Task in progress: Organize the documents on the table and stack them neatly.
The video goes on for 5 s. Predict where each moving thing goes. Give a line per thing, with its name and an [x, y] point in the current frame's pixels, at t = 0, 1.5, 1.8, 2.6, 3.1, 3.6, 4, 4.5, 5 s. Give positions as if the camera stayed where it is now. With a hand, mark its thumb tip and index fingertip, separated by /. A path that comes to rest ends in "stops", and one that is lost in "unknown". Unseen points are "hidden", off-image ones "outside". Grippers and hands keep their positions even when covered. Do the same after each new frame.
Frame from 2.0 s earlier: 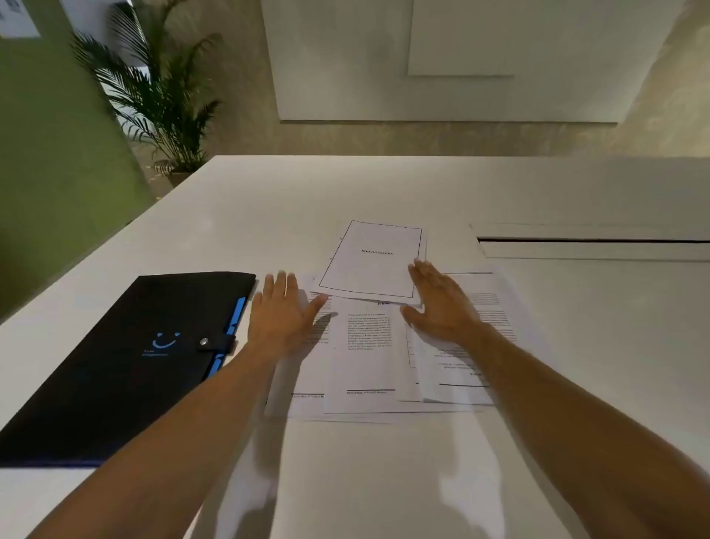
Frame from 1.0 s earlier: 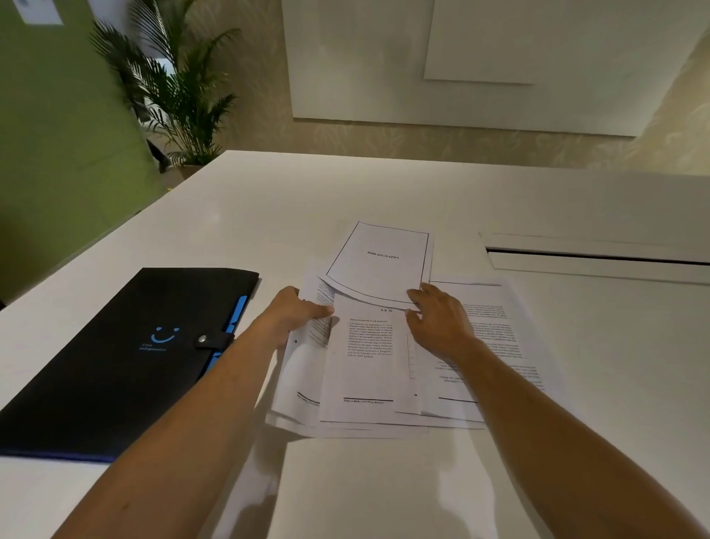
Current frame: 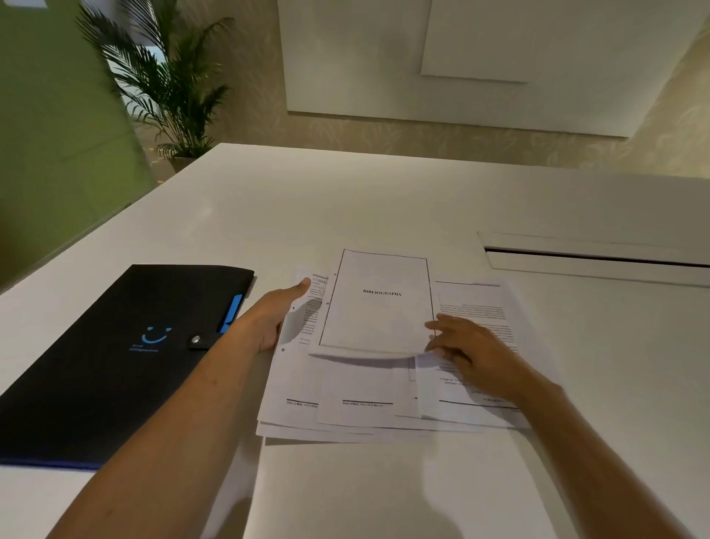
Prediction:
stack of white printed papers: [383, 339] [369, 327] [376, 292] [390, 241] [393, 241] [390, 239] [393, 245] [395, 211] [397, 258]
left hand: [314, 274]/[311, 297] [348, 325]/[334, 298] [348, 309]/[331, 272] [362, 207]/[319, 170] [360, 219]/[352, 207] [353, 240]/[354, 239] [355, 234]/[358, 230] [355, 226]/[346, 218] [327, 264]/[317, 251]
right hand: [439, 350]/[427, 351] [424, 321]/[424, 300] [427, 306]/[437, 299] [443, 235]/[472, 195] [448, 253]/[456, 227] [446, 267]/[445, 251] [445, 265]/[449, 246] [434, 286]/[450, 266] [462, 290]/[466, 274]

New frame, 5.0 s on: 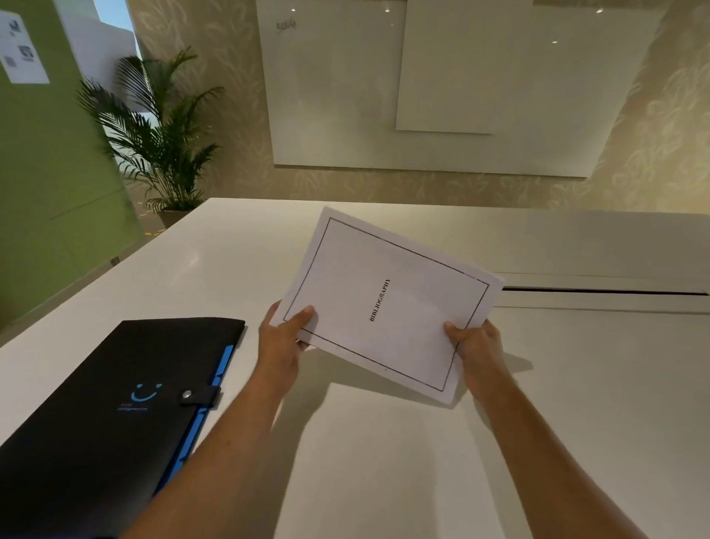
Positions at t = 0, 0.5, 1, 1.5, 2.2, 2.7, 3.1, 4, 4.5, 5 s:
stack of white printed papers: [382, 302] [374, 319] [366, 304] [367, 307] [362, 276] [363, 272] [375, 281] [374, 287] [361, 305] [344, 365]
left hand: [316, 311]/[306, 299] [304, 300]/[300, 296] [306, 315]/[287, 296] [299, 308]/[290, 294] [331, 291]/[310, 274] [318, 262]/[309, 248] [328, 273]/[318, 261] [330, 301]/[325, 287] [312, 306]/[309, 287] [300, 359]/[287, 342]
right hand: [445, 330]/[447, 314] [439, 320]/[439, 300] [434, 322]/[442, 298] [437, 312]/[436, 296] [411, 329]/[410, 321] [417, 294]/[465, 268] [417, 298]/[431, 274] [429, 309]/[434, 289] [416, 311]/[408, 304] [395, 364]/[391, 353]

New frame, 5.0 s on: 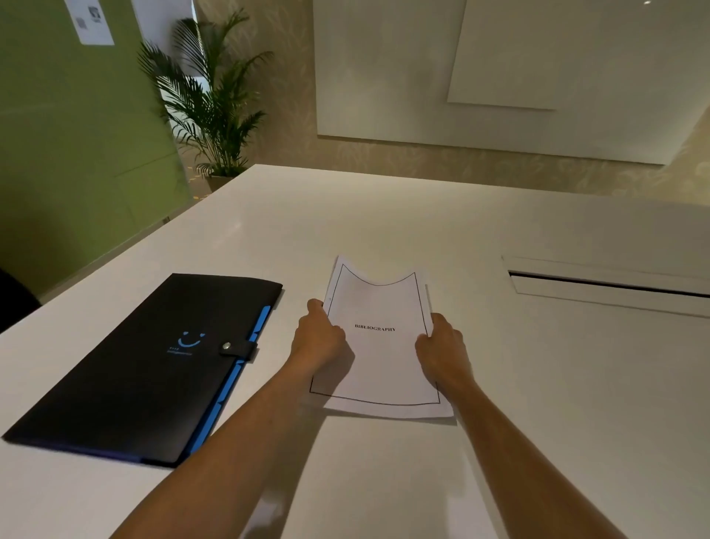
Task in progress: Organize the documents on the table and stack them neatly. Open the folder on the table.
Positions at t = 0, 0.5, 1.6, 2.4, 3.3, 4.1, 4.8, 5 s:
black and blue smiley folder: [169, 353] [169, 353] [163, 358] [160, 360] [194, 354] [215, 347] [224, 334] [224, 334]
left hand: [334, 326]/[322, 308] [338, 324]/[319, 310] [209, 357]/[201, 326] [221, 341]/[207, 328] [269, 331]/[261, 322] [285, 337]/[285, 313] [298, 301]/[299, 281] [291, 307]/[301, 289]
right hand: [428, 342]/[425, 331] [423, 339]/[437, 342] [217, 349]/[235, 346] [238, 338]/[243, 320] [293, 320]/[286, 314] [308, 312]/[301, 305] [322, 300]/[322, 285] [326, 303]/[324, 288]

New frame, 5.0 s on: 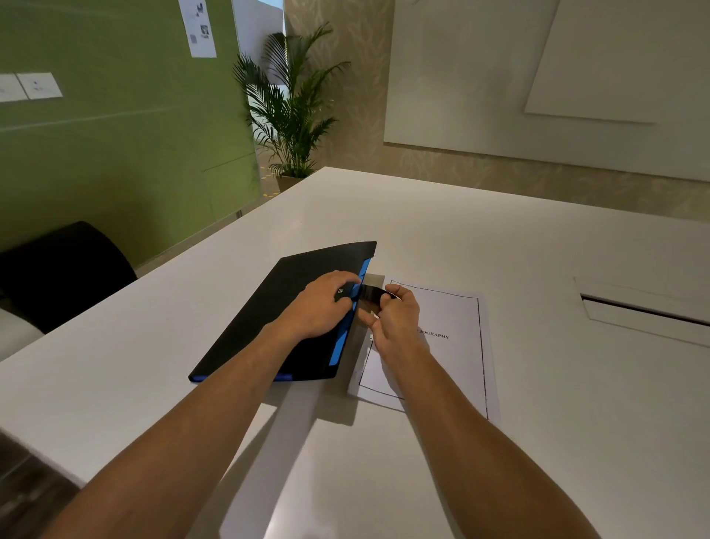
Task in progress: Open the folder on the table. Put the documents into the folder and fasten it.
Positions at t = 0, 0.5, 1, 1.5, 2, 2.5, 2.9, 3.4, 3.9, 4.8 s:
black and blue smiley folder: [294, 315] [310, 307] [309, 305] [303, 306] [300, 309] [303, 309] [303, 310] [303, 307] [309, 306] [312, 306]
left hand: [353, 300]/[363, 284] [350, 276]/[332, 278] [375, 304]/[333, 265] [362, 288]/[341, 278] [359, 286]/[349, 286] [358, 296]/[356, 279] [360, 296]/[356, 277] [352, 320]/[350, 266] [349, 304]/[365, 289] [373, 332]/[358, 325]
right hand: [385, 301]/[384, 286] [394, 297]/[390, 285] [393, 289]/[388, 278] [391, 289]/[389, 278] [388, 288]/[385, 278] [388, 291]/[385, 281] [389, 294]/[386, 283] [396, 297]/[391, 288] [395, 292]/[398, 283] [477, 324]/[493, 350]

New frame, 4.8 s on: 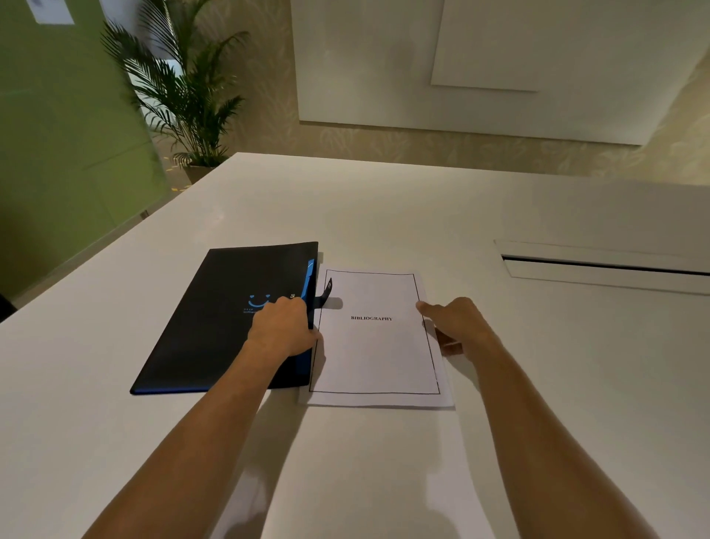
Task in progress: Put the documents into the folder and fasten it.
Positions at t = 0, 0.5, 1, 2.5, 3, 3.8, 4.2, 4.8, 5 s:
stack of white printed papers: [374, 330] [373, 330] [372, 331] [395, 311] [391, 275] [369, 285] [365, 339] [371, 362] [375, 370]
black and blue smiley folder: [244, 315] [242, 315] [242, 315] [242, 316] [249, 312] [315, 309] [327, 312] [329, 318] [327, 319]
left hand: [317, 330]/[300, 325] [316, 330]/[299, 323] [313, 329]/[299, 315] [297, 327]/[300, 323] [289, 290]/[296, 292] [353, 290]/[355, 289] [364, 291]/[371, 286] [376, 297]/[380, 287] [383, 303]/[387, 297]
right hand: [418, 302]/[436, 325] [416, 315]/[426, 326] [404, 305]/[415, 317] [436, 310]/[443, 291] [431, 282]/[435, 257] [356, 283]/[369, 270] [358, 277]/[359, 285] [378, 277]/[342, 308] [368, 306]/[375, 296]

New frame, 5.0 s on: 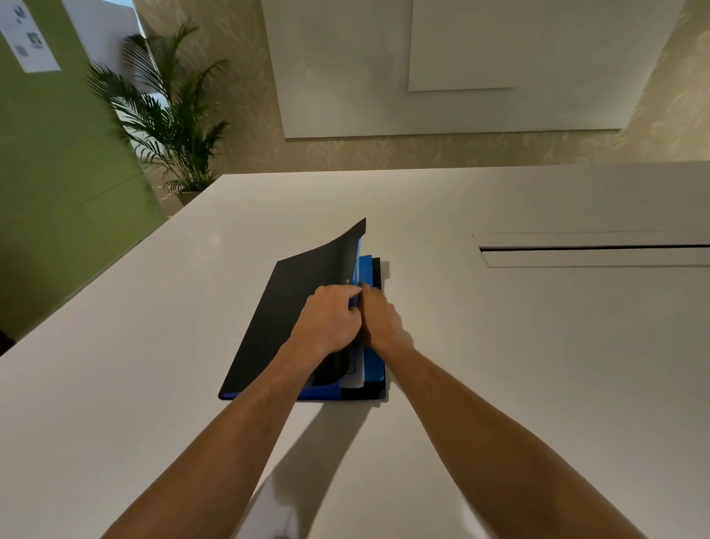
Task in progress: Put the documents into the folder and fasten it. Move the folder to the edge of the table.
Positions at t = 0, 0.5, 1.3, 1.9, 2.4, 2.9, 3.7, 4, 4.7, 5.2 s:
black and blue smiley folder: [307, 322] [318, 321] [322, 323] [322, 322] [321, 322] [321, 321] [398, 282] [470, 246] [503, 204] [487, 202]
left hand: [356, 301]/[361, 296] [382, 324]/[380, 305] [357, 322]/[359, 311] [366, 325]/[365, 303] [367, 325]/[365, 305] [291, 320]/[262, 309] [367, 292]/[341, 265] [432, 270]/[411, 247] [470, 221]/[463, 214] [465, 224]/[458, 217]
right hand: [347, 307]/[354, 297] [403, 301]/[415, 288] [385, 322]/[374, 302] [381, 326]/[373, 305] [379, 328]/[372, 305] [369, 341]/[394, 359] [455, 322]/[461, 304] [521, 285]/[526, 268] [534, 221]/[540, 213] [519, 217]/[521, 221]

